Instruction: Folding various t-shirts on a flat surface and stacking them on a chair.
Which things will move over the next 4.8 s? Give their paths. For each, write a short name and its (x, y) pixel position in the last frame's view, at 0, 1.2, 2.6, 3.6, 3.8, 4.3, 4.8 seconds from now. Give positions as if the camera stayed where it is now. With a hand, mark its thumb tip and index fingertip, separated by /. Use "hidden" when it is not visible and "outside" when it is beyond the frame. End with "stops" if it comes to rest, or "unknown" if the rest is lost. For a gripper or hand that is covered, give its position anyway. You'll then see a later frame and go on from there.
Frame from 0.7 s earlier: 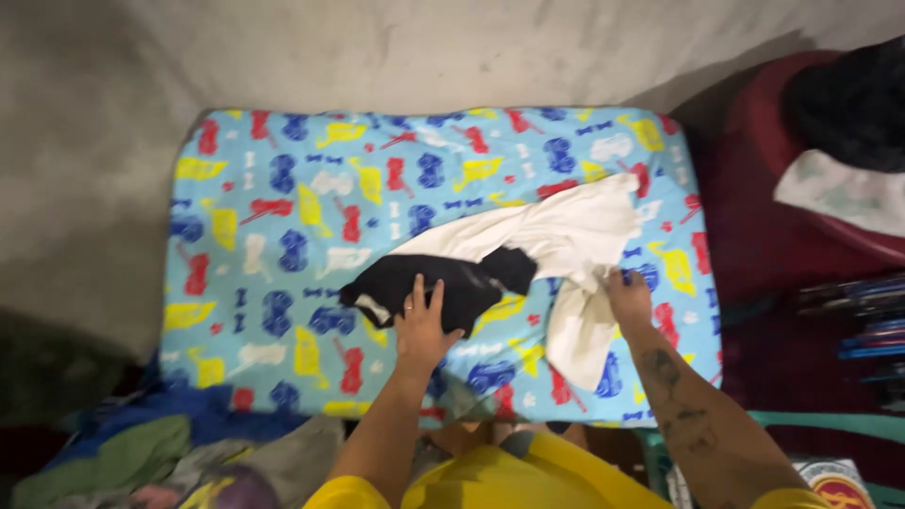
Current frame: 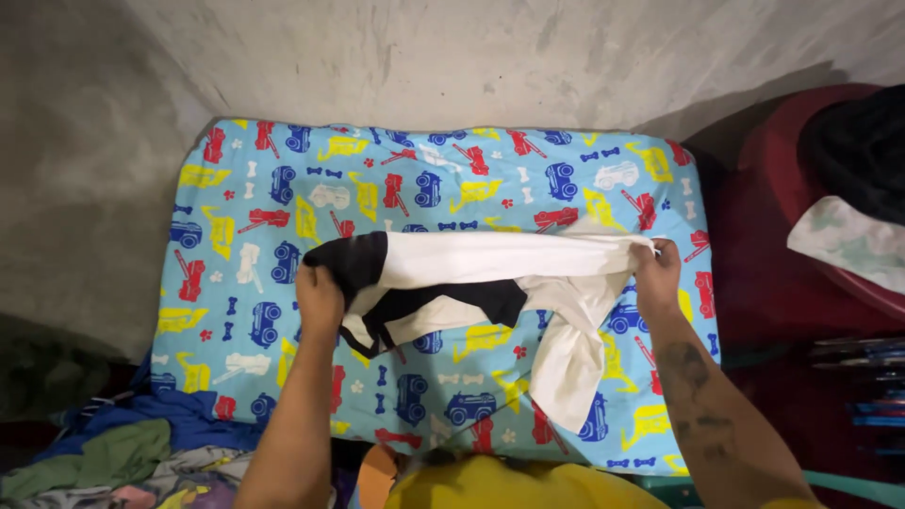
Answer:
white t-shirt with black sleeves: (488, 276) (503, 278) (535, 304) (507, 319) (500, 312) (496, 284) (503, 283)
left hand: (320, 262)/(328, 253) (365, 240)/(320, 230) (394, 371)/(396, 372) (377, 245)/(354, 244) (363, 245)/(350, 242) (337, 166)/(327, 160) (371, 318)/(329, 315)
right hand: (639, 244)/(645, 242) (662, 243)/(692, 226) (701, 401)/(709, 398) (641, 219)/(641, 230) (625, 225)/(652, 207) (651, 161)/(655, 166) (648, 326)/(672, 322)

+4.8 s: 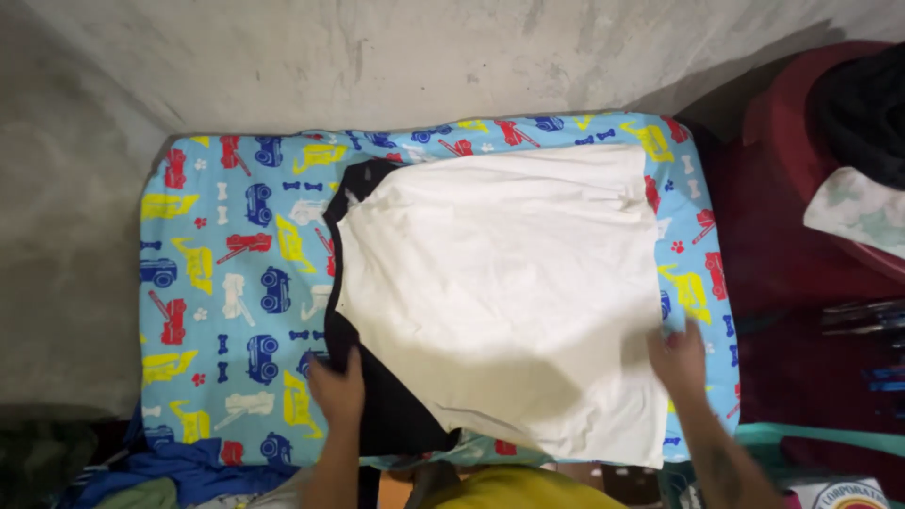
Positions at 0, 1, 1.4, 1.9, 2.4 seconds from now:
white t-shirt with black sleeves: (495, 297) (498, 326) (501, 334) (500, 337) (497, 315)
left hand: (359, 352)/(313, 353) (369, 479)/(361, 443) outside/(339, 501) (312, 431)/(319, 422) (341, 400)/(323, 404)
right hand: (651, 332)/(675, 324) (659, 487)/(660, 451) outside/(676, 484) (705, 406)/(703, 405) (646, 379)/(679, 380)

